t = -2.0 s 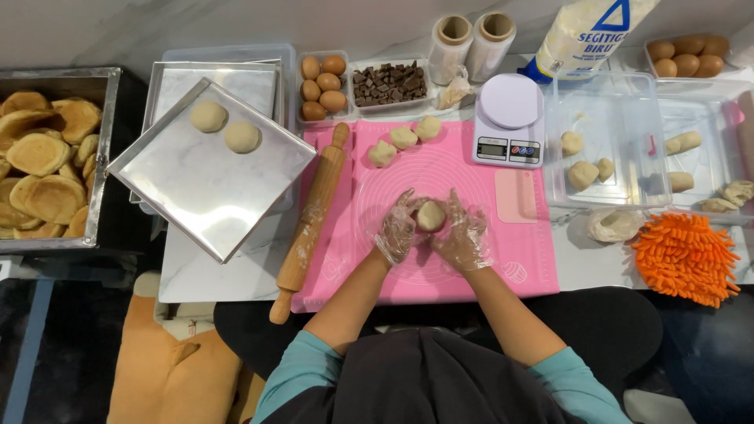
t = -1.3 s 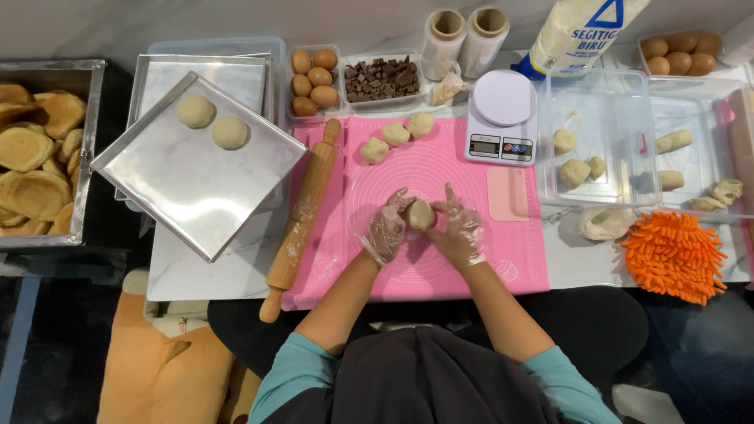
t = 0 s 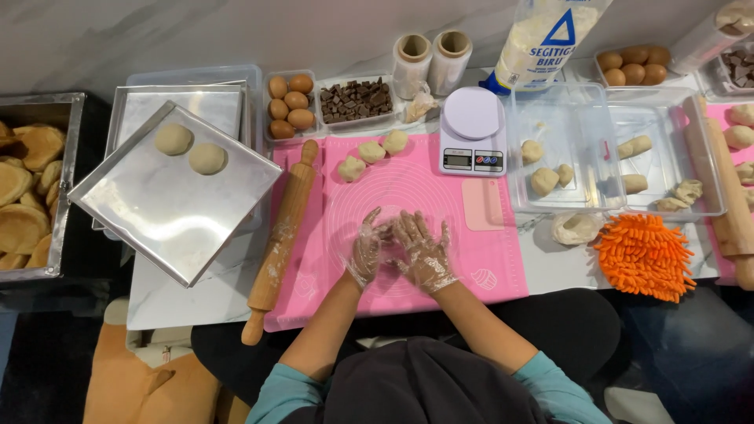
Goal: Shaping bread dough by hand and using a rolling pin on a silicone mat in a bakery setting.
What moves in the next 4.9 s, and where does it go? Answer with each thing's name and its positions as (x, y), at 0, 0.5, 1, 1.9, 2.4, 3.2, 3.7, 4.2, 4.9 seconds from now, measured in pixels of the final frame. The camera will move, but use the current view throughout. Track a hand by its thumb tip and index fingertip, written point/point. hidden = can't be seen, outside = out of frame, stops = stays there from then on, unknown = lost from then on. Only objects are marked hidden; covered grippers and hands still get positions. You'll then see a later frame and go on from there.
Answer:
wooden rolling pin: (282, 240) (282, 240) (281, 240) (373, 227) (376, 224) (376, 235) (378, 208) (379, 232) (381, 240)
piece of bread dough: (401, 232) (404, 232) (407, 231) (407, 231) (407, 231) (407, 227) (410, 213) (411, 235) (412, 236)
left hand: (382, 237)/(385, 211) (404, 246)/(407, 227) (310, 240)/(280, 237) (372, 247)/(377, 220) (378, 231)/(360, 228) (383, 243)/(373, 220) (375, 195)/(365, 201) (387, 238)/(377, 223) (390, 259)/(382, 225)
right hand: (395, 262)/(396, 224) (398, 261)/(408, 219) (425, 228)/(443, 203) (427, 201)/(438, 196) (419, 214)/(434, 215) (427, 233)/(437, 221) (425, 183)/(438, 186) (433, 221)/(435, 207) (440, 244)/(445, 222)

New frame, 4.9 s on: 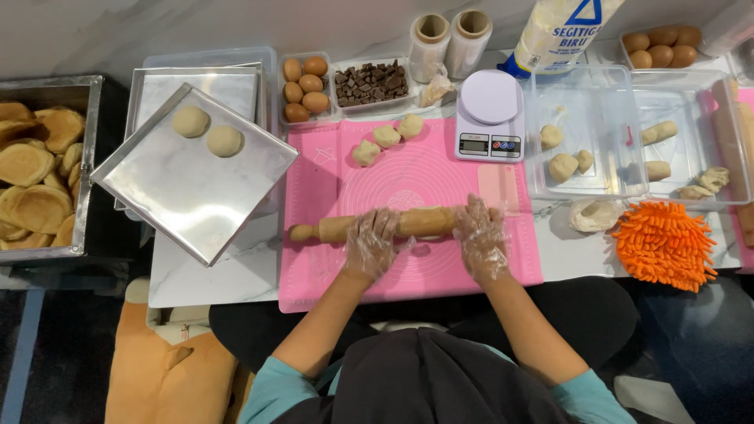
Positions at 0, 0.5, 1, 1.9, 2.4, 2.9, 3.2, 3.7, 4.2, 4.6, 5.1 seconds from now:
wooden rolling pin: (396, 225) (396, 197) (391, 187) (374, 202) (392, 209) (391, 220) (393, 232) (394, 215) (391, 212) (397, 231) (397, 228)
piece of bread dough: (428, 221) (421, 201) (426, 213) (419, 220) (420, 222) (417, 221) (417, 219) (421, 223) stops
left hand: (404, 245)/(397, 211) (397, 222)/(395, 191) (395, 209)/(389, 169) (365, 227)/(359, 195) (391, 237)/(388, 206) (412, 252)/(379, 226) (395, 262)/(383, 222) (388, 222)/(376, 205) (401, 206)/(381, 203) (408, 251)/(397, 216) (407, 258)/(397, 218)
right hand: (455, 230)/(460, 209) (400, 171)/(403, 156) (440, 231)/(438, 220) (426, 211)/(426, 196) (451, 186)/(458, 181) (443, 215)/(442, 221) (443, 241)/(446, 220) (448, 200)/(456, 197) (451, 190)/(455, 186) (454, 224)/(455, 210) (449, 227)/(456, 210)

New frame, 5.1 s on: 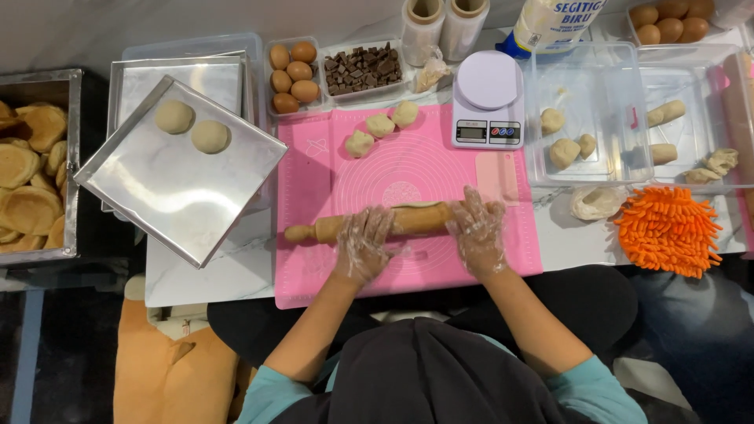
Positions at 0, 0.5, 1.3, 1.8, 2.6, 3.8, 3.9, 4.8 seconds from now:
wooden rolling pin: (391, 223) (391, 193) (378, 172) (389, 202) (388, 219) (343, 190) (347, 195) (390, 203)
piece of bread dough: (416, 218) (411, 203) (417, 205) (417, 208) (416, 209) (418, 196) (416, 203) (418, 205)
left hand: (403, 252)/(391, 212) (387, 212)/(379, 187) (370, 208)/(365, 171) (385, 227)/(383, 190) (376, 249)/(369, 217) (352, 217)/(330, 189) (352, 222)/(331, 193) (382, 214)/(378, 191)
right hand: (446, 220)/(452, 202) (409, 199)/(419, 199) (452, 210)/(453, 206) (448, 183)/(448, 171) (500, 203)/(510, 194) (427, 220)/(420, 193) (428, 232)/(422, 205) (444, 181)/(436, 162)

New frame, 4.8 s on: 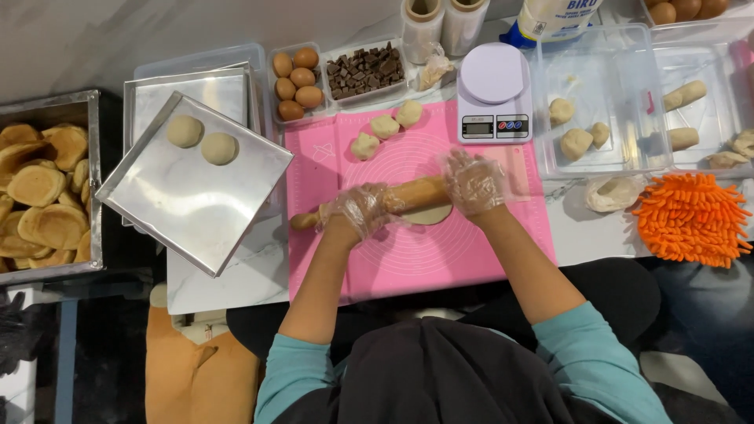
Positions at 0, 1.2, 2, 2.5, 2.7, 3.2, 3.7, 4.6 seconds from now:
wooden rolling pin: (396, 201) (395, 184) (398, 214) (398, 216) (399, 197) (399, 182) (395, 158) (351, 178)
piece of bread dough: (424, 201) (424, 198) (419, 208) (422, 209) (423, 192) (423, 199) (422, 194) (427, 178)
left hand: (387, 213)/(383, 190) (391, 188)/(377, 173) (408, 233)/(390, 201) (404, 245)/(390, 209) (394, 216)/(388, 183) (393, 195)/(386, 186) (385, 192)/(371, 163) (339, 219)/(324, 201)
right hand: (450, 175)/(442, 157) (438, 148)/(449, 141) (453, 209)/(460, 188) (453, 216)/(462, 188) (444, 198)/(445, 175) (420, 211)/(426, 220) (421, 218)/(431, 214) (431, 195)/(425, 172)

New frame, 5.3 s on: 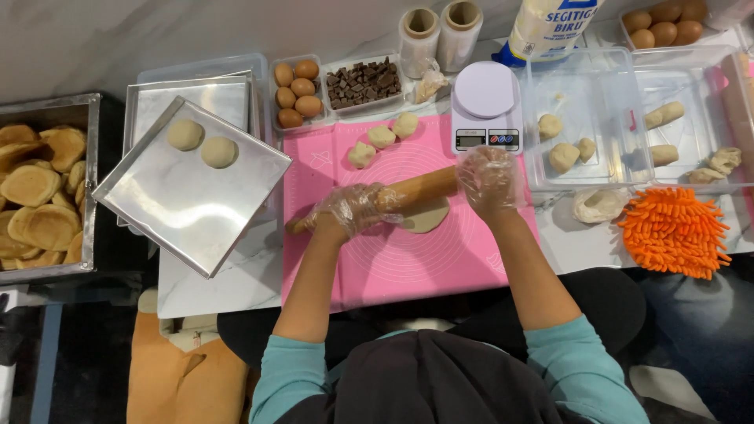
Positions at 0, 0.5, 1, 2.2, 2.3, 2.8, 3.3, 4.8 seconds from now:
wooden rolling pin: (395, 197) (398, 207) (405, 230) (391, 207) (396, 202) (396, 194) (392, 212) (387, 209)
left hand: (381, 220)/(377, 191) (387, 238)/(385, 192) (386, 257)/(387, 225) (371, 233)/(370, 194) (379, 226)/(380, 187) (383, 221)/(378, 192) (367, 230)/(362, 212) (385, 246)/(369, 221)
right hand: (463, 177)/(471, 161) (452, 206)/(449, 179) (461, 226)/(465, 222) (468, 191)/(468, 173) (468, 193)/(466, 177) (451, 204)/(459, 191) (443, 237)/(449, 212) (489, 206)/(484, 196)

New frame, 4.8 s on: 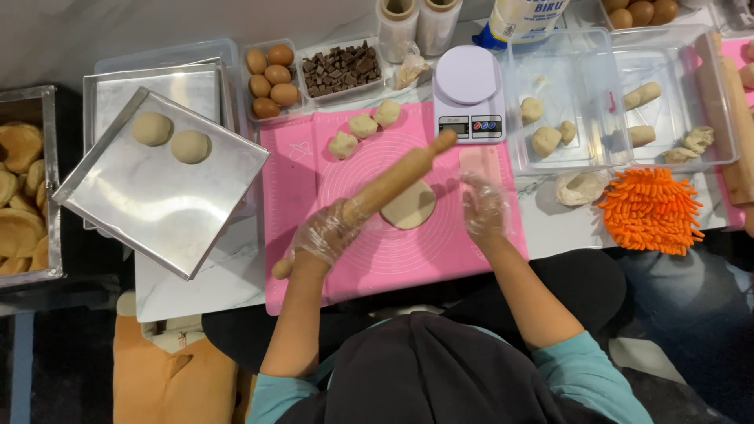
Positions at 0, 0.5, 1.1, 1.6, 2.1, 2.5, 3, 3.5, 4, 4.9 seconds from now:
wooden rolling pin: (368, 201) (305, 188) (280, 194) (271, 198) (273, 194) (276, 199) (288, 213) stops
left hand: (366, 240)/(349, 214) (301, 212)/(283, 206) (267, 204)/(264, 209) (272, 209)/(255, 208) (288, 210)/(258, 218) (295, 217)/(257, 207) (301, 207)/(267, 193) (314, 200)/(276, 194) (309, 191)/(271, 168) (406, 217)/(396, 175)
right hand: (470, 194)/(465, 185) (417, 233)/(434, 189) (400, 221)/(409, 172) (376, 237)/(364, 195) (407, 233)/(442, 182) (402, 236)/(429, 183) (410, 230)/(420, 186) (425, 200)/(425, 165) (434, 191)/(438, 161) (397, 217)/(394, 179)

